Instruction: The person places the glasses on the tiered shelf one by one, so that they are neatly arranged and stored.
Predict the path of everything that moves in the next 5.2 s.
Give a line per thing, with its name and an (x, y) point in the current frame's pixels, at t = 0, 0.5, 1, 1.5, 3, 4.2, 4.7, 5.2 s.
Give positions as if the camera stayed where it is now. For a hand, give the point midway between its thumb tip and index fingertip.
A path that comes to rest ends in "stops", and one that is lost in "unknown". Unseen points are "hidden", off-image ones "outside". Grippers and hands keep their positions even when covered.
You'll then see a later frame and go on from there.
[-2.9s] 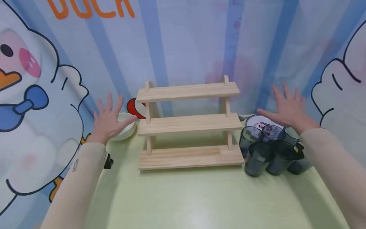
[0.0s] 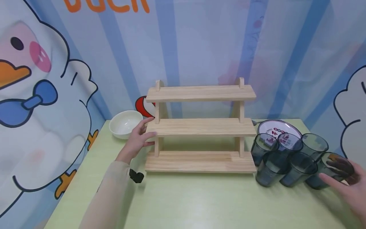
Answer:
smoky blue glass tumbler: (329, 171) (330, 153) (331, 131) (275, 116) (201, 81) (188, 76) stops

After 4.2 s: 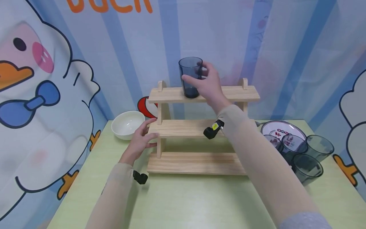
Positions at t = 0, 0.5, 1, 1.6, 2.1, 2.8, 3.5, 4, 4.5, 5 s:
right hand: (190, 72) (195, 74) (216, 84) (250, 102) (281, 122) (298, 150) (295, 161) (291, 162) (292, 161) (299, 161)

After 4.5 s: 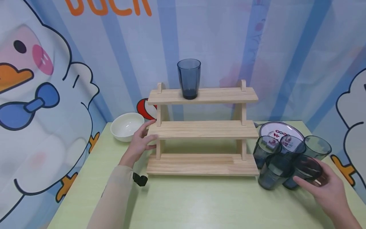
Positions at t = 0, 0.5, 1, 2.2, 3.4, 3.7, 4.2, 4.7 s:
smoky blue glass tumbler: (303, 172) (308, 172) (320, 166) (282, 120) (237, 84) (230, 81) (223, 79) (220, 78)
right hand: (290, 161) (297, 161) (312, 155) (274, 111) (232, 77) (225, 75) (219, 72) (217, 70)

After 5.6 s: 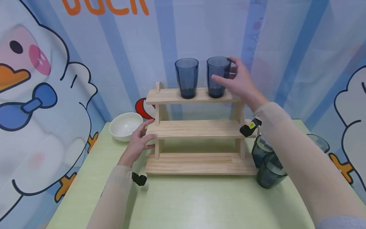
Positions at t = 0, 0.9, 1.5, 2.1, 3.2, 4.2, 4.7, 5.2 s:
smoky blue glass tumbler: (271, 172) (271, 172) (271, 172) (271, 172) (273, 171) (276, 175) (275, 169) (258, 152)
right hand: (217, 70) (255, 96) (269, 130) (273, 153) (264, 163) (267, 164) (266, 159) (250, 144)

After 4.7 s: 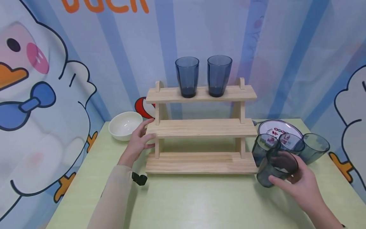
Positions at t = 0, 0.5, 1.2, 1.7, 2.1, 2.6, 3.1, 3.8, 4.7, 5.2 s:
smoky blue glass tumbler: (276, 169) (259, 151) (222, 124) (204, 115) (194, 113) (191, 112) stops
right hand: (266, 158) (251, 143) (217, 119) (200, 110) (190, 107) (189, 107) (188, 108) (191, 110) (227, 119) (256, 126)

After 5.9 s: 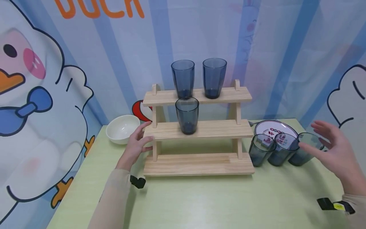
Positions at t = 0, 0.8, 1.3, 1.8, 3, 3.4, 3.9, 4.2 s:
smoky blue glass tumbler: (305, 149) (305, 149) (305, 149) (305, 149) (320, 129) (306, 119) (268, 113) (251, 112)
right hand: (297, 130) (301, 140) (294, 143) (295, 141) (314, 123) (298, 113) (262, 108) (246, 107)

